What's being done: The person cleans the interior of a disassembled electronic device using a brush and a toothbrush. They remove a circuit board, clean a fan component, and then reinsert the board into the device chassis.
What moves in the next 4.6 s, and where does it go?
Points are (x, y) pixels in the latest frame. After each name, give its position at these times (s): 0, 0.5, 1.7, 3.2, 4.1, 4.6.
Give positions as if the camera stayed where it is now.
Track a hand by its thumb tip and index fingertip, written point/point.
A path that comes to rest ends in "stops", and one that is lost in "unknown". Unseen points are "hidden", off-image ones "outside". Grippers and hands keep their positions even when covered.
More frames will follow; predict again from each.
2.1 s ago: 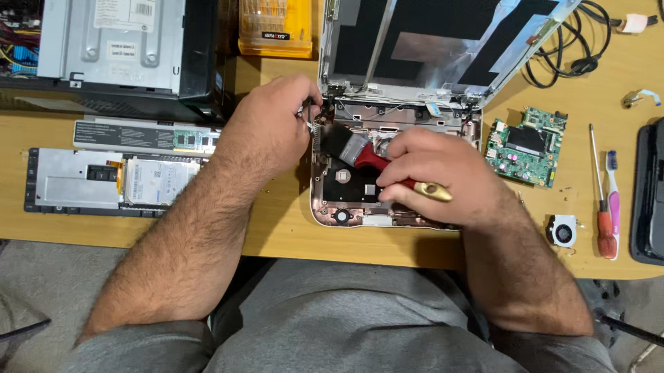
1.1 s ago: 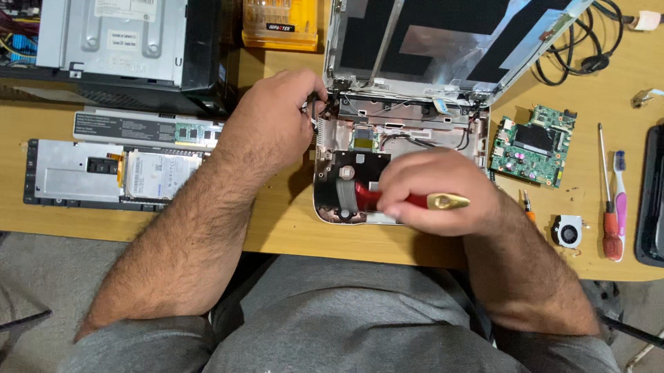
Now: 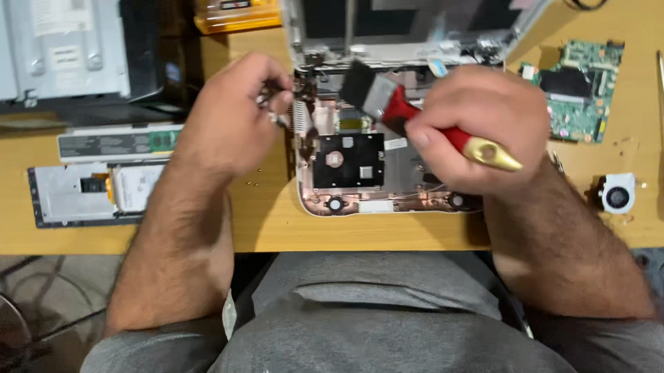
red paintbrush with gold tip: (407, 114) (393, 113) (385, 117) (385, 119) (383, 123) (382, 124)
black cable bundle with white connectors: (272, 102) (306, 118) (333, 122) stops
left hand: (280, 99)/(287, 94) (300, 120)/(293, 114) (307, 164)/(299, 145) (305, 150)/(307, 153) (204, 79)/(222, 46) (243, 108)/(245, 77)
right hand: (413, 123)/(412, 131) (390, 135)/(393, 136) (385, 145)/(386, 141) (381, 148)/(387, 144) (383, 149)/(384, 149) (380, 158)/(385, 147)

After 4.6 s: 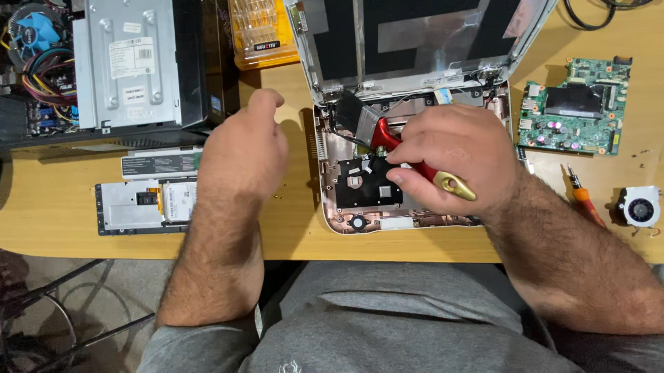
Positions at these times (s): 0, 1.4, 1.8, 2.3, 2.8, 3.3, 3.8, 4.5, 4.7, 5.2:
red paintbrush with gold tip: (389, 140) (362, 195) (355, 167) (353, 214) (352, 194) (355, 169) (361, 198) (399, 190) (598, 161) outside
black cable bundle with white connectors: (348, 138) (342, 141) (319, 134) (336, 142) (338, 142) (339, 139) (336, 147) (341, 150) (343, 148) (348, 144)
left hand: (272, 130)/(274, 105) (311, 139)/(322, 129) (315, 139)/(319, 134) (312, 141)/(315, 139) (312, 142)/(316, 139) (311, 142)/(316, 137) (298, 135)/(306, 120) (301, 137)/(308, 123) (307, 138)/(318, 120) (311, 122)/(323, 121)
right hand: (388, 169)/(393, 160) (378, 203)/(378, 203) (371, 184)/(367, 176) (376, 215)/(378, 222) (366, 208)/(372, 206) (367, 186)/(371, 182) (381, 200)/(381, 205) (432, 203)/(426, 200) (653, 249)/(634, 222) outside

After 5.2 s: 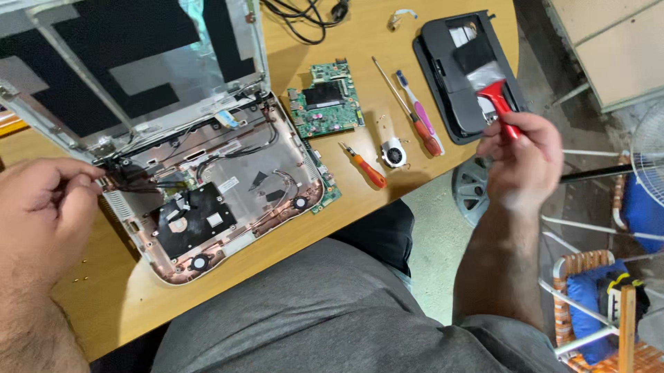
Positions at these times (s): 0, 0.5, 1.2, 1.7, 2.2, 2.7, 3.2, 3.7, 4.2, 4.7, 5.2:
red paintbrush with gold tip: (497, 98) (443, 101) (426, 105) stops
green motherboard: (325, 99) (325, 99) (325, 99) (325, 99) (321, 99) (332, 91) (326, 108) (203, 180) (177, 212) (176, 211) (173, 215)
black cable bundle with white connectors: (135, 188) (135, 182) (126, 188) (124, 188) (116, 187) (126, 186) (126, 193) (119, 175) (93, 163) (100, 176) (105, 180)
left hand: (82, 180)/(100, 174) (94, 176)/(94, 166) (92, 183)/(91, 171) (102, 186)/(99, 175) (87, 185)/(86, 171) (124, 201)/(123, 174) (139, 210)/(139, 172) (105, 189)/(111, 180) (88, 180)/(89, 164) (86, 183)/(91, 170) (86, 184)/(89, 172)
right hand: (516, 143)/(508, 121) (456, 121)/(454, 112) (419, 140)/(423, 123) (335, 148)/(313, 84) (334, 143)/(300, 67) (344, 133)/(314, 57) (335, 156)/(306, 65) (233, 226)/(141, 143) (209, 256)/(145, 193) (207, 259)/(160, 195) (203, 259)/(156, 197)

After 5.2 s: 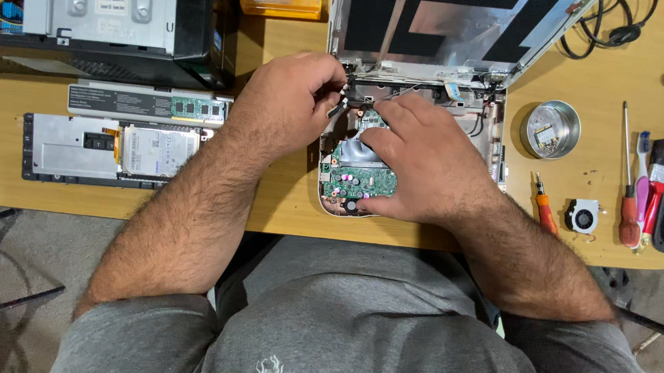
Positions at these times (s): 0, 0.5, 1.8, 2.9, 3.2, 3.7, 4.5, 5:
black cable bundle with white connectors: (341, 100) (341, 101) (344, 117) (334, 153) (330, 155) (334, 153) (340, 143) (340, 147)
left hand: (327, 96)/(337, 88) (327, 98)/(337, 90) (328, 110)/(339, 99) (322, 159)/(340, 150) (319, 161)/(343, 148) (332, 160)/(342, 149) (341, 151)/(348, 141) (338, 152)/(348, 142)
right hand: (365, 208)/(365, 136) (365, 209)/(369, 137) (391, 175)/(396, 128) (409, 201)/(394, 174) (407, 204)/(386, 182) (397, 195)/(395, 182) (402, 200)/(396, 181) (406, 197)/(402, 178)

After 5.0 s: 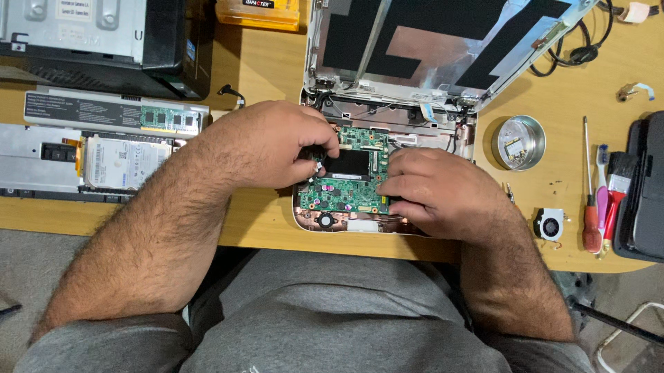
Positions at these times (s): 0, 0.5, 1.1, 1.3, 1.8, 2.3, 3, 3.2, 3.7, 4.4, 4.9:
black cable bundle with white connectors: (317, 161) (317, 166) (316, 161) (317, 159) (316, 161) (299, 159) (308, 159) (307, 156) (306, 152) (296, 125) (276, 131)
thin black wires: hidden hidden (418, 149) (431, 158) (430, 180) (442, 166) (459, 144) stops
left hand: (316, 166)/(326, 155) (313, 174)/(327, 157) (310, 168)/(324, 157) (310, 166)/(324, 158) (304, 169)/(326, 157) (298, 173)/(313, 158) (305, 170)/(318, 155) (307, 170)/(318, 153) (303, 162)/(314, 150) (297, 120)/(313, 118) (246, 135)/(292, 136)
right hand: (383, 210)/(379, 191) (386, 208)/(380, 191) (408, 148)/(411, 145) (416, 155)/(417, 153) (412, 184)/(438, 192) (387, 199)/(390, 188) (380, 212)/(371, 198) (375, 203)/(375, 195) (374, 203)/(375, 195) (383, 203)/(376, 191) (384, 197)/(377, 183)

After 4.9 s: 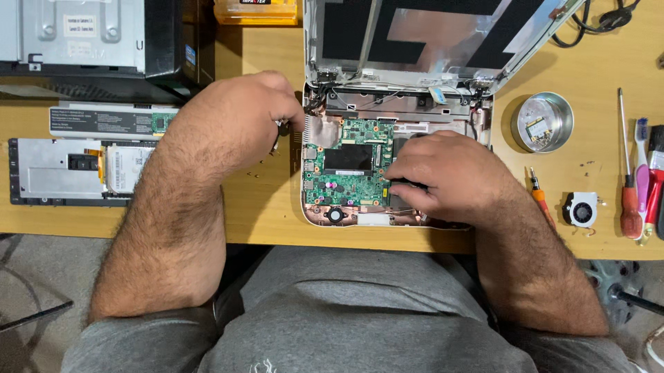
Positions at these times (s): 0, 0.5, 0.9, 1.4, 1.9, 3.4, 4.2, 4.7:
green motherboard: (349, 162) (348, 161) (349, 160) (374, 183) stops
small silver cooling fan: (581, 209) (581, 209) (581, 209) (581, 209) (589, 211) (437, 177) (433, 171) (431, 156)
pink and white toothbrush: (642, 176) (642, 176) (642, 176) (642, 176) (642, 176) (642, 176) (644, 170) outside
left hand: (251, 134)/(297, 132) (288, 151)/(307, 129) (306, 152)/(310, 131) (328, 144)/(333, 135) (329, 135)/(331, 133) (428, 200)/(444, 156) (422, 186)/(429, 157) (413, 165)/(420, 142)
right hand: (395, 189)/(387, 175) (397, 181)/(385, 168) (399, 177)/(389, 163) (651, 188)/(660, 183) (606, 230)/(595, 193) (624, 195)/(639, 181) outside/(656, 165) outside

